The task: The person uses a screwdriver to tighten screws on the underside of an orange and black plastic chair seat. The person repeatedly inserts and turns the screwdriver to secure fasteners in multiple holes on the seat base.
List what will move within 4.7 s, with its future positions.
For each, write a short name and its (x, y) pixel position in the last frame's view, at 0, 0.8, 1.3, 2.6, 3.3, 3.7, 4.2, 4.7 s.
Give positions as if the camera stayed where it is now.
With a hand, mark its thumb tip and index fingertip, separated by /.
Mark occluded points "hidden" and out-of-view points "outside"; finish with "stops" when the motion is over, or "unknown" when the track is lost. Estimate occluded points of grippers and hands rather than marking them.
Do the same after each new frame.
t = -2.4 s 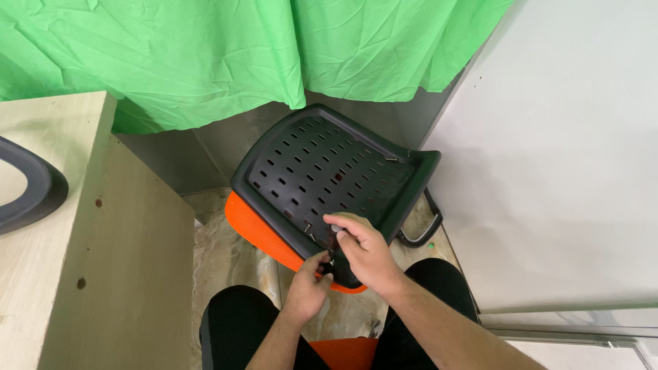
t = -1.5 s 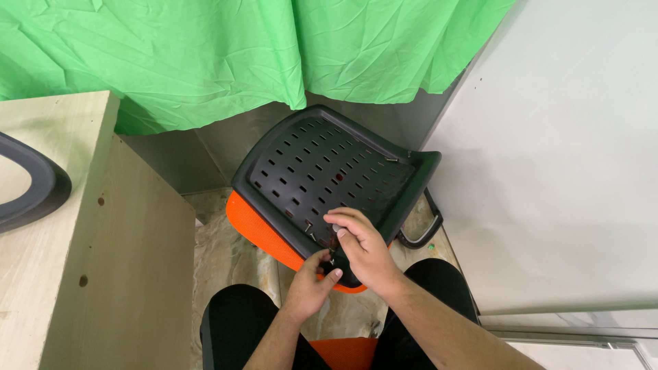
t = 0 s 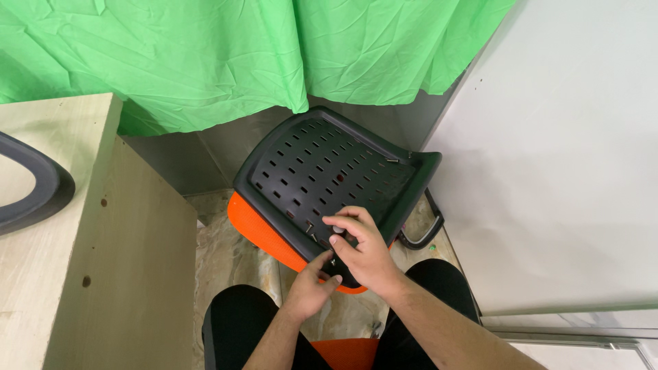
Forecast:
left hand: (340, 280)/(332, 253) (342, 252)/(340, 234) (340, 251)/(336, 228) (339, 252)/(335, 235) (337, 245)/(337, 227) (340, 250)/(337, 235) (338, 252)/(338, 232) (330, 267)/(331, 255)

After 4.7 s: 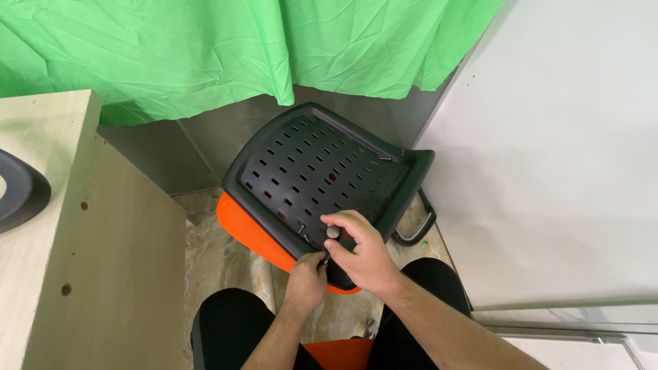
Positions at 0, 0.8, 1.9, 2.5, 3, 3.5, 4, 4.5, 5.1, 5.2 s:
right hand: (329, 244)/(323, 221) (328, 242)/(323, 222) (331, 240)/(324, 223) (342, 238)/(325, 219) (332, 243)/(323, 219) (332, 239)/(323, 217) (338, 235)/(325, 213) (328, 240)/(321, 219) (336, 235)/(323, 213) (328, 242)/(321, 218)

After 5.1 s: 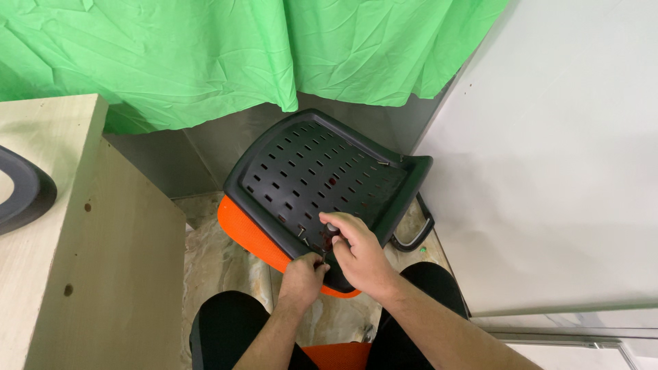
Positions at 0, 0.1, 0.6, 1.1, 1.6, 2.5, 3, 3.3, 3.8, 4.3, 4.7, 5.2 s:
screwdriver with dark red handle: (330, 235) (330, 234) (334, 233) (355, 231) (351, 236) (351, 238) (351, 243) (354, 245) (364, 248) (362, 248) (347, 253) (321, 250)
orange swivel chair seat: (296, 223) (296, 223) (296, 223) (296, 223) (296, 223) (296, 223) (296, 223) (296, 223) (296, 223) (296, 223) (303, 221) (308, 212)
small metal screw: (324, 262) (324, 263) (326, 261) (323, 259) (316, 251) (319, 248) (319, 248) (319, 248) hidden hidden hidden hidden
left hand: (326, 269)/(321, 265) (327, 269)/(325, 259) (329, 266)/(322, 263) (325, 262)/(322, 256) (323, 263)/(318, 246) (317, 258)/(305, 240) (319, 261)/(309, 244) (323, 262)/(313, 239) (327, 253)/(319, 241) (328, 253)/(324, 246) (320, 252)/(322, 245) (295, 250)/(300, 248)
right hand: (335, 238)/(323, 216) (328, 244)/(321, 221) (330, 242)/(323, 217) (357, 234)/(361, 213) (353, 242)/(356, 226) (353, 243)/(355, 228) (352, 252)/(353, 233) (356, 254)/(357, 235) (367, 257)/(367, 237) (365, 256)/(367, 237) (346, 262)/(348, 240) (325, 262)/(321, 240)

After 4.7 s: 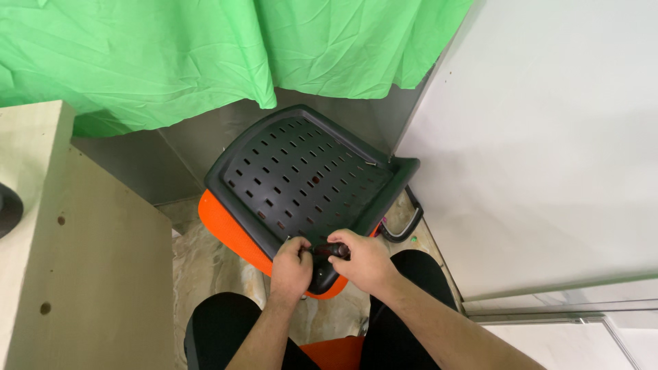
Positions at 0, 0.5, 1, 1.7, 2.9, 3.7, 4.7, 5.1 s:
screwdriver with dark red handle: (330, 250) (303, 249) (378, 215) (373, 220) (304, 238) (334, 228) (355, 236) (361, 236)
black perforated plastic chair panel: (306, 188) (302, 186) (316, 188) (312, 189) (290, 186) stops
orange swivel chair seat: (288, 220) (292, 211) (299, 208) (297, 208) (287, 203) (287, 203) (292, 202) (292, 201)
left hand: (304, 251)/(306, 244) (279, 250)/(284, 247) (365, 239)/(358, 219) (360, 239)/(357, 224) (289, 253)/(268, 245) (276, 245)/(275, 239) (311, 267)/(309, 266) (316, 278)/(317, 276)
right hand: (329, 259)/(330, 238) (308, 260)/(303, 239) (386, 224)/(391, 209) (380, 234)/(386, 217) (306, 245)/(302, 229) (329, 233)/(329, 219) (352, 239)/(355, 229) (359, 238)/(361, 231)

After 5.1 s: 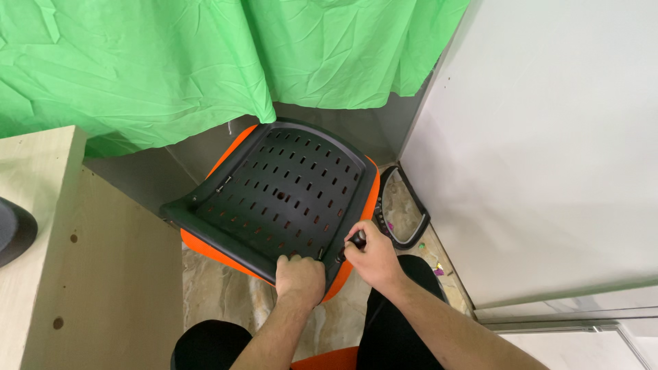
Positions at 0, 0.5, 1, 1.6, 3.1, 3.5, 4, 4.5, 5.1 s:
screwdriver with dark red handle: (352, 244) (356, 244) (356, 245) (355, 246) (331, 245) (330, 243) stops
left hand: (310, 287)/(312, 285) (312, 278)/(314, 282) (313, 279)/(315, 283) (314, 277)/(317, 281) (336, 263)/(329, 237) (334, 257)/(328, 240) (335, 263)/(323, 239) (329, 255)/(325, 238) (330, 257)/(324, 235)
right hand: (350, 246)/(352, 239) (354, 246)/(356, 239) (354, 248)/(356, 241) (350, 246)/(354, 239) (331, 242)/(331, 233) (327, 245)/(329, 232) (329, 243)/(327, 235) (330, 240)/(321, 230) (329, 239)/(320, 229)

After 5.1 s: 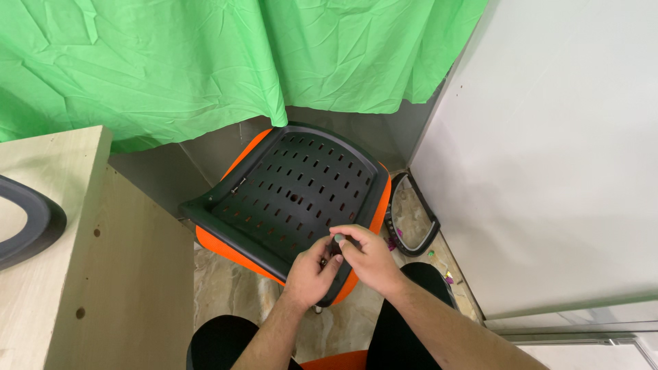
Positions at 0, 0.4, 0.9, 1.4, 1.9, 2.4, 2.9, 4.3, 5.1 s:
left hand: (339, 258)/(335, 237) (340, 259)/(329, 241) (335, 255)/(335, 241) (332, 260)/(331, 243) (332, 262)/(326, 239) (333, 258)/(333, 241) (333, 261)/(332, 245) (333, 263)/(327, 249) (332, 262)/(329, 240)
right hand: (340, 241)/(331, 231) (335, 247)/(337, 236) (335, 244)/(327, 231) (331, 256)/(329, 239) (331, 250)/(325, 233) (334, 245)/(326, 229) (328, 252)/(330, 238) (326, 253)/(329, 239) (334, 249)/(327, 237)

